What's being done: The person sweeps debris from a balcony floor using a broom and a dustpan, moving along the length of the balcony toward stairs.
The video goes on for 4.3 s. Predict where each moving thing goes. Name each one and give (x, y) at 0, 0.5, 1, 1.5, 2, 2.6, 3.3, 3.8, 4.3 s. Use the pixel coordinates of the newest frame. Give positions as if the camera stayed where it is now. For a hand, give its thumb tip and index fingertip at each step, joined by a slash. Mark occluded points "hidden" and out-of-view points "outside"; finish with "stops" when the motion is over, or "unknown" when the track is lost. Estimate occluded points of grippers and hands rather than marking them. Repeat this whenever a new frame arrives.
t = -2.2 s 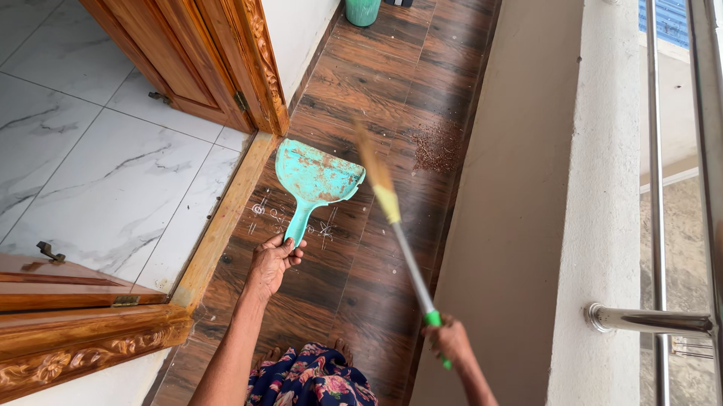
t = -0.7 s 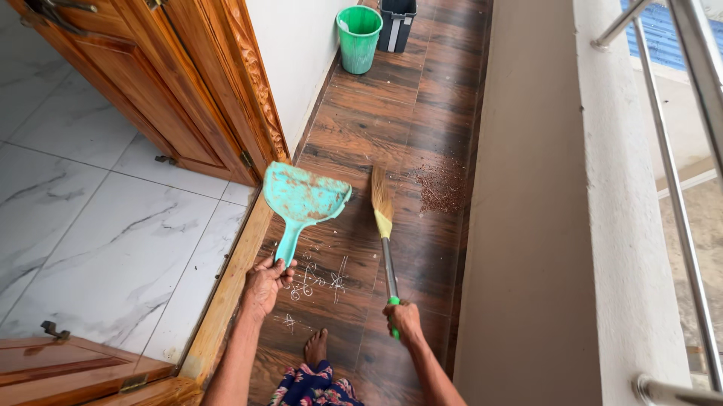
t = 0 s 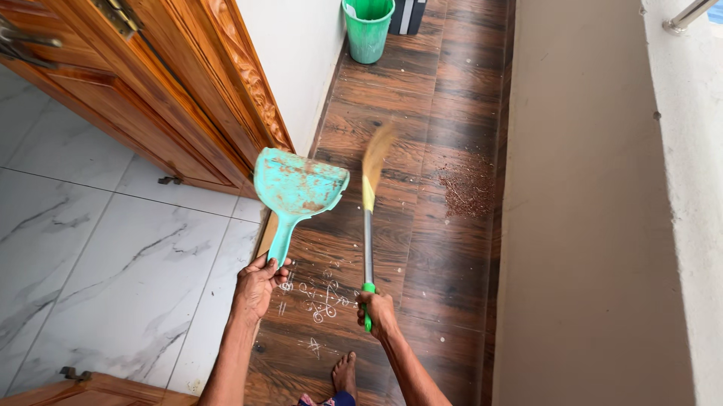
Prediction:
turquoise plastic dustpan: (296, 189) (320, 200) (376, 226) (379, 222) (381, 206) (368, 201) (372, 204) (405, 180) (425, 168)
grass broom with green grip: (368, 217) (394, 253) (477, 328) (493, 242) (459, 289) (454, 211) (485, 211) (497, 209) (515, 199)
pile of reddish-brown debris: (465, 185) (465, 185) (465, 185) (465, 185) (465, 185) (450, 176) (478, 126) stops
left hand: (275, 260)/(283, 252) (299, 261)/(306, 255) (344, 290)/(353, 287) (348, 280)/(356, 276) (349, 263)/(357, 261) (336, 259)/(344, 254) (341, 261)/(348, 255) (381, 238)/(386, 234) (401, 224)/(407, 221)
right hand: (360, 297)/(364, 294) (417, 335)/(418, 335) outside (479, 292)/(477, 292) (445, 343)/(439, 346) (454, 262)/(454, 263) (480, 252)/(477, 254) (497, 249)/(493, 251) (506, 282)/(507, 283)

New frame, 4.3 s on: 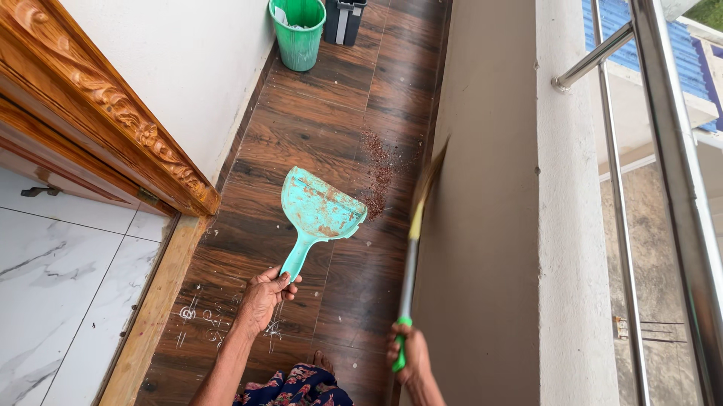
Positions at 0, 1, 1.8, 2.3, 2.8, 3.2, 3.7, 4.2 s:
turquoise plastic dustpan: (319, 212) (297, 212) (279, 222) (280, 211) (274, 208) (251, 211) (253, 206) (226, 193)
grass broom with green grip: (413, 242) (408, 212) (392, 246) (420, 174) (372, 223) (356, 232) (329, 231) (335, 220)
left hand: (287, 273)/(296, 268) (267, 278)/(276, 269) (251, 290)/(260, 282) (256, 279)/(265, 270) (252, 274)/(262, 268) (230, 281)/(240, 273) (239, 273)/(248, 264) (215, 267)/(222, 258)
right hand: (398, 328)/(398, 330) (401, 292)/(407, 297) (420, 315)/(423, 317) (439, 249)/(441, 249) (391, 317)/(398, 303) (383, 291)/(383, 296) (369, 314)/(371, 310) (351, 299)/(351, 295)

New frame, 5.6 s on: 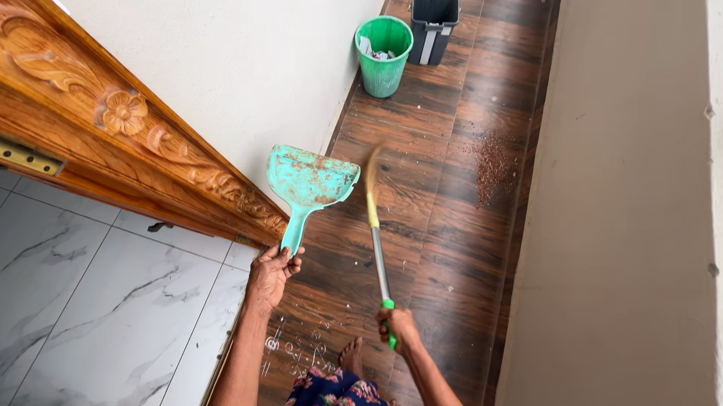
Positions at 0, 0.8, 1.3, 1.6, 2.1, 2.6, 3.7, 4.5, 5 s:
turquoise plastic dustpan: (310, 184) (303, 196) (311, 202) (313, 197) (337, 176) (391, 191) (436, 139) (415, 116) (390, 107)
grass broom with green grip: (375, 231) (352, 156) (362, 169) (420, 186) (380, 247) (486, 242) (503, 209) (450, 201) (469, 114)
pile of reddish-brown debris: (491, 165) (491, 165) (491, 165) (491, 165) (491, 165) (491, 165) (491, 165) (491, 165) (485, 125)
left hand: (287, 249)/(295, 243) (281, 259)/(289, 251) (287, 260)/(295, 256) (290, 256)/(298, 250) (320, 242)/(327, 235) (371, 252)/(379, 246) (406, 183)/(412, 183) (383, 159)/(390, 160) (361, 152)/(368, 151)
right hand: (380, 315)/(381, 316) (376, 202)/(370, 202) (384, 214)/(387, 214) (425, 239)/(423, 241) (417, 319)/(418, 323) (511, 319)/(513, 321) (506, 267)/(498, 268) (422, 245)/(425, 249) (467, 124)/(463, 122)

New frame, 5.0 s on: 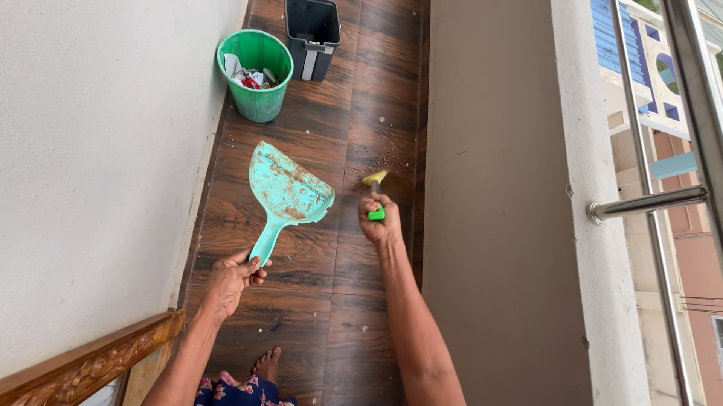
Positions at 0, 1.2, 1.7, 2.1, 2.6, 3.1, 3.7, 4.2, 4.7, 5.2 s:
turquoise plastic dustpan: (287, 193) (289, 210) (285, 200) (280, 213) (320, 212) (322, 207) (308, 210) (326, 192) (360, 142) (373, 55)
grass broom with green grip: (375, 187) (337, 244) (376, 231) (371, 288) (394, 221) (381, 260) (338, 263) (404, 202) (446, 154) (465, 70)
pile of reddish-brown debris: (382, 161) (382, 131) (368, 130) (374, 120) stops
left hand: (257, 259)/(265, 250) (259, 274)/(268, 269) (256, 269)/(266, 261) (256, 284)/(264, 274) (301, 283)/(306, 275) (305, 281)/(310, 272) (296, 281)/(302, 271) (311, 262)/(317, 256) (360, 218)/(363, 212) (373, 141)/(376, 135)
right hand: (374, 198)/(370, 197) (314, 304)/(322, 306) (374, 334)/(370, 337) (406, 352)/(407, 362) (435, 320)/(438, 304) (425, 325)/(428, 322) (393, 346)/(394, 334) (426, 281)/(423, 287) (438, 237)/(444, 241) (459, 178)/(449, 172)

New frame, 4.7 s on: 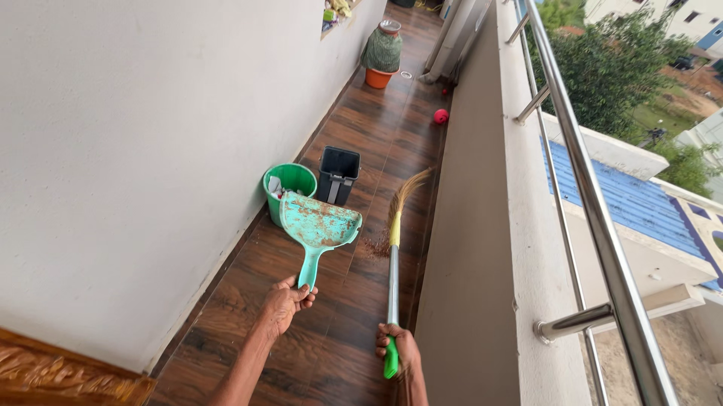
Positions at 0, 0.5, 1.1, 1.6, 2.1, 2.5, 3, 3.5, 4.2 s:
turquoise plastic dustpan: (319, 226) (342, 174) (365, 136) (392, 98) (412, 77) (416, 53) (426, 35) (430, 19) outside
grass broom with green grip: (394, 250) (404, 188) (422, 144) (440, 107) (443, 91) (441, 87) (447, 50) (451, 25) (454, 6)
left hand: (308, 285)/(313, 282) (334, 230)/(339, 227) (353, 186)/(358, 182) (383, 143)/(385, 139) (402, 115)/(405, 115) (409, 85)/(410, 87) (420, 63)/(422, 64) (426, 44)/(427, 45) (431, 19)/(433, 19)
right hand: (382, 325)/(388, 329) (394, 265)/(391, 262) (409, 220)/(409, 220) (436, 171)/(434, 172) (439, 149)/(440, 152) (436, 141)/(437, 144) (447, 93)/(447, 97) (454, 60)/(453, 65) (456, 34)/(455, 38)

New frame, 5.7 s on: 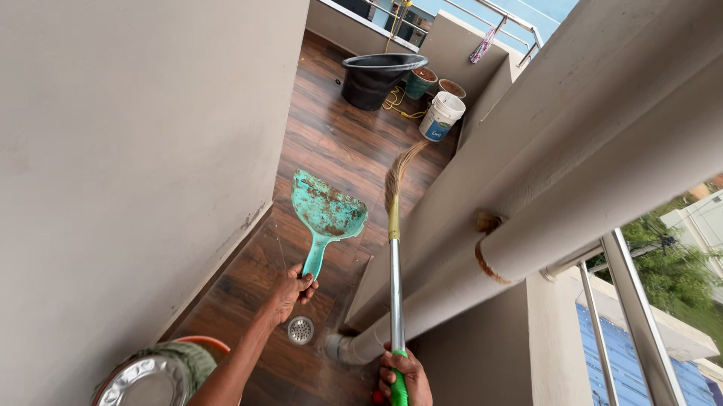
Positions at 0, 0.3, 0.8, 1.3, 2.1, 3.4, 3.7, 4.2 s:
turquoise plastic dustpan: (328, 212) (340, 182) (344, 124) (350, 95) (344, 46) outside outside outside
grass broom with green grip: (394, 245) (396, 203) (390, 184) (414, 143) (384, 61) (381, 1) stops
left hand: (312, 275)/(315, 276) (327, 236)/(330, 227) (332, 163)/(336, 162) (342, 126)/(343, 128) (344, 73)/(343, 73) (351, 15)/(352, 18) (350, 7)/(352, 9) outside
right hand: (389, 351)/(387, 342) (403, 281)/(394, 291) (400, 222)/(389, 219) (406, 174)/(402, 177) (386, 98)/(385, 100) (387, 22)/(386, 23) (386, 17)/(385, 18) (387, 11)/(386, 12)

